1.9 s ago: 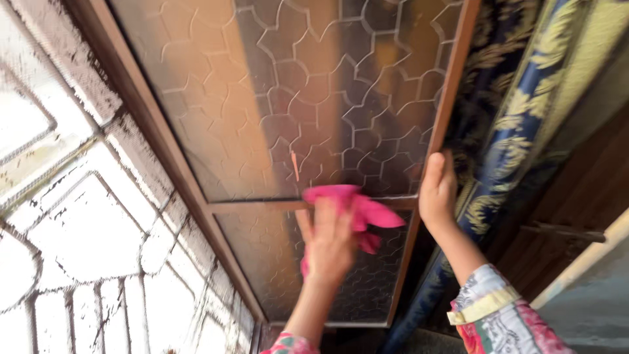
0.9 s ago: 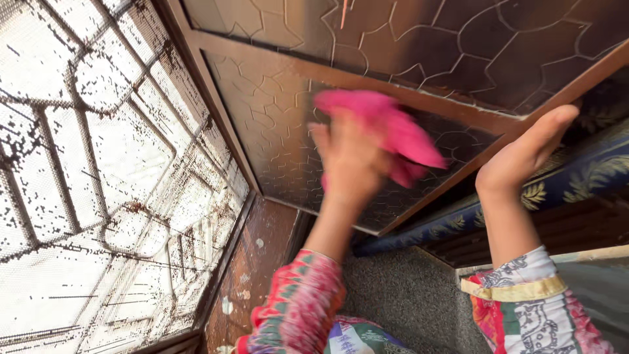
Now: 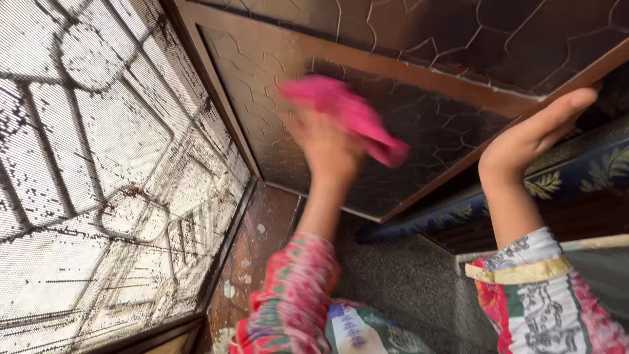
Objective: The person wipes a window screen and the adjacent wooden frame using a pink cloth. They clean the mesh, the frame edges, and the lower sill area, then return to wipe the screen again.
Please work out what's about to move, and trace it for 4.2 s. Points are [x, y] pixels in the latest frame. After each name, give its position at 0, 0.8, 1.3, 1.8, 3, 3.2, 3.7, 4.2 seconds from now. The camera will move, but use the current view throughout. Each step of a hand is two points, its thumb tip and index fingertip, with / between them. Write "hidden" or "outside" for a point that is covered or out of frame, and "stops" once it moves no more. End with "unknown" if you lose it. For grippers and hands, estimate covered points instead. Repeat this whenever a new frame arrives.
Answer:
pink cloth: [344, 113] [363, 96] [252, 117] [288, 176] [424, 165] [459, 114] [393, 208] [431, 116]
wood-framed patterned glass window sash: [369, 64] [366, 57] [379, 83] [387, 106] [347, 107] stops
left hand: [355, 136]/[337, 107] [389, 117]/[363, 80] [278, 118]/[263, 112] [271, 161]/[277, 163] [385, 176]/[386, 156] [339, 191]/[335, 176] [346, 239]/[343, 229] [342, 224]/[339, 217]
right hand: [572, 108]/[591, 77] [567, 105]/[594, 82] [555, 119]/[544, 99] [537, 124]/[536, 111] [451, 180]/[438, 164] [445, 151]/[432, 132] [386, 229]/[371, 214] [424, 146]/[414, 125]

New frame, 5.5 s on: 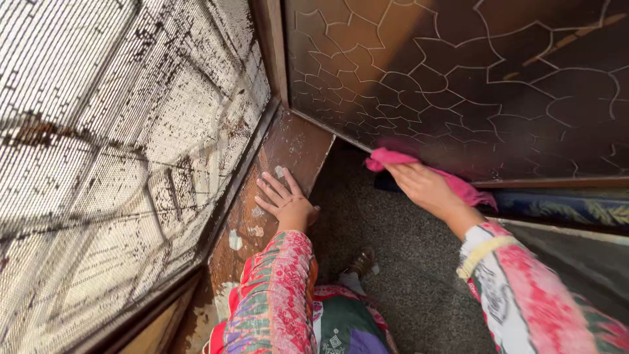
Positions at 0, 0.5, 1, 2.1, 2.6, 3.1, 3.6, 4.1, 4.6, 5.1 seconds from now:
pink cloth: [428, 175] [579, 55] [415, 132] [323, 89] [409, 87] [302, 109] [364, 155] [422, 201] [589, 121] [402, 177]
right hand: [404, 181]/[389, 161] [538, 109]/[575, 71] [404, 152]/[392, 126] [324, 115]/[313, 88] [380, 112]/[379, 85] [309, 133]/[293, 104] [369, 177]/[357, 155] [420, 221]/[419, 199] [523, 134]/[541, 114] [417, 201]/[407, 182]

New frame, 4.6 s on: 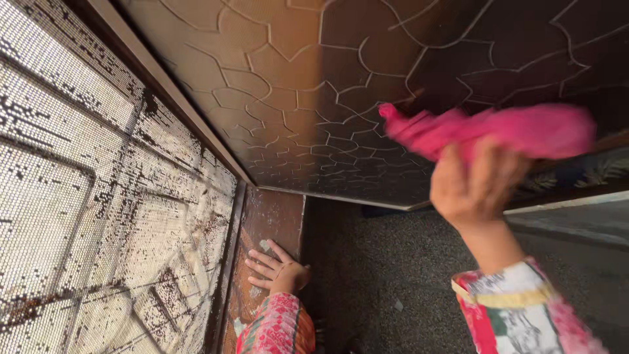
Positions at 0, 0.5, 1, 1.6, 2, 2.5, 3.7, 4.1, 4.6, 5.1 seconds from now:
pink cloth: [491, 133] [380, 209] [486, 161] [386, 208] [528, 115] [350, 203] [320, 215] [327, 116] [191, 122] [279, 200]
left hand: [309, 265]/[264, 241] [311, 266]/[265, 243] [304, 266]/[260, 244] [309, 265]/[264, 243] [305, 268]/[261, 247] [310, 271]/[265, 251] [309, 278]/[267, 255] [307, 279]/[266, 255] [308, 281]/[268, 259] [304, 267]/[271, 242]
right hand: [448, 156]/[452, 138] [402, 227]/[386, 212] [482, 182]/[481, 167] [401, 228]/[384, 215] [517, 143]/[537, 117] [360, 218]/[342, 205] [328, 223]/[311, 207] [321, 146]/[308, 125] [205, 157]/[175, 127] [287, 221]/[269, 207]

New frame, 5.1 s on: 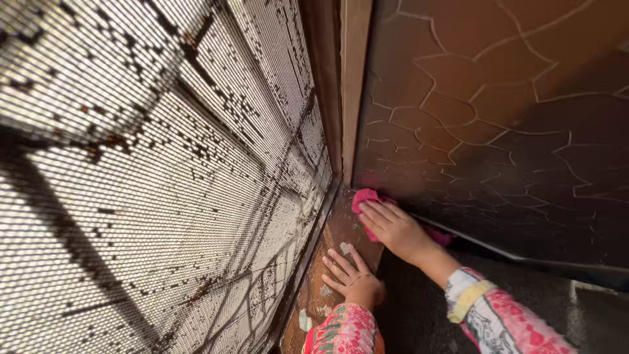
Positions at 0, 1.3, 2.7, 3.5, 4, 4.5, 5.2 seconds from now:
pink cloth: [374, 208] [353, 226] outside outside hidden outside outside
wood-framed patterned glass window sash: [491, 108] [491, 108] [491, 108] [491, 108] [491, 108] outside hidden
left hand: [371, 279]/[344, 244] [377, 279]/[346, 251] outside outside unknown
right hand: [376, 231]/[362, 214] [365, 229]/[357, 210] outside outside unknown

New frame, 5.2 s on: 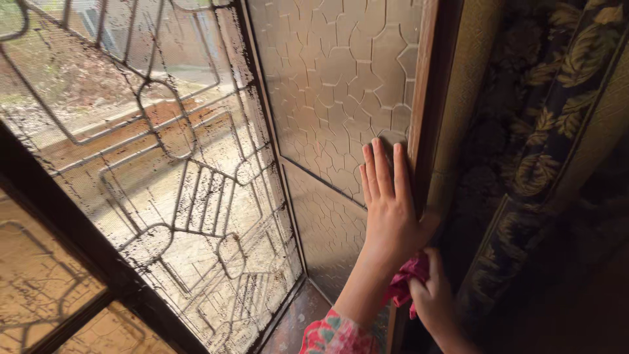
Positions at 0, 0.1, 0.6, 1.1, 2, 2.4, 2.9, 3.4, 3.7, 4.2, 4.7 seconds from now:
pink cloth: [408, 280] [388, 292] [284, 332] [250, 307] [197, 217] [212, 218] [186, 207] [249, 155] [188, 236] [200, 214] [182, 232]
wood-framed patterned glass window sash: [339, 138] [328, 136] [249, 153] [178, 145] [210, 153] [207, 165] stops
left hand: [433, 202]/[393, 146] [410, 217]/[368, 156] [239, 256]/[204, 190] [99, 237]/[24, 210] [142, 232]/[83, 233] [142, 237]/[95, 247] [156, 240]/[94, 250] [160, 246]/[90, 251] [162, 247]/[93, 246] [168, 259]/[99, 258] [162, 267]/[100, 255]
right hand: [415, 275]/[419, 253] [400, 289]/[405, 261] [296, 333]/[302, 297] [261, 288]/[278, 261] [190, 214]/[192, 195] [218, 224]/[214, 203] [185, 216]/[171, 205] [240, 166]/[245, 147] [192, 253]/[183, 239] [190, 238]/[190, 216] [179, 248]/[169, 237]

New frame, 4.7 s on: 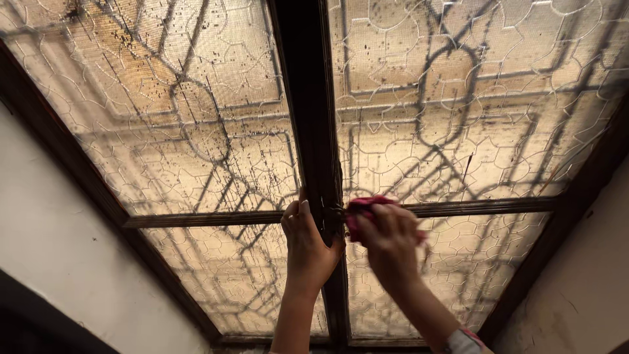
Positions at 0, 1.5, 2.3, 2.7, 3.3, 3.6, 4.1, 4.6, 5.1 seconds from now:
pink cloth: [371, 216] [366, 222] [358, 219] [355, 221] [356, 255] [362, 239] [364, 245] [355, 240] [356, 239]
wood-framed patterned glass window sash: [457, 148] [457, 148] [457, 148] [457, 148] [457, 148] [461, 163] [461, 169] [445, 169] [445, 179]
left hand: [338, 231]/[304, 195] [335, 234]/[302, 191] [331, 237]/[298, 192] [330, 237]/[296, 194] [325, 242]/[323, 233] [340, 250]/[339, 246] [335, 235]/[306, 215] [342, 248]/[331, 239] [357, 247]/[351, 237]
right hand: [360, 227]/[359, 213] [351, 227]/[352, 211] [352, 224]/[355, 206] [351, 233]/[352, 213] [349, 227]/[365, 218] [364, 208]/[361, 204] [338, 204]/[355, 204] [331, 206]/[345, 205] [335, 199]/[348, 201]

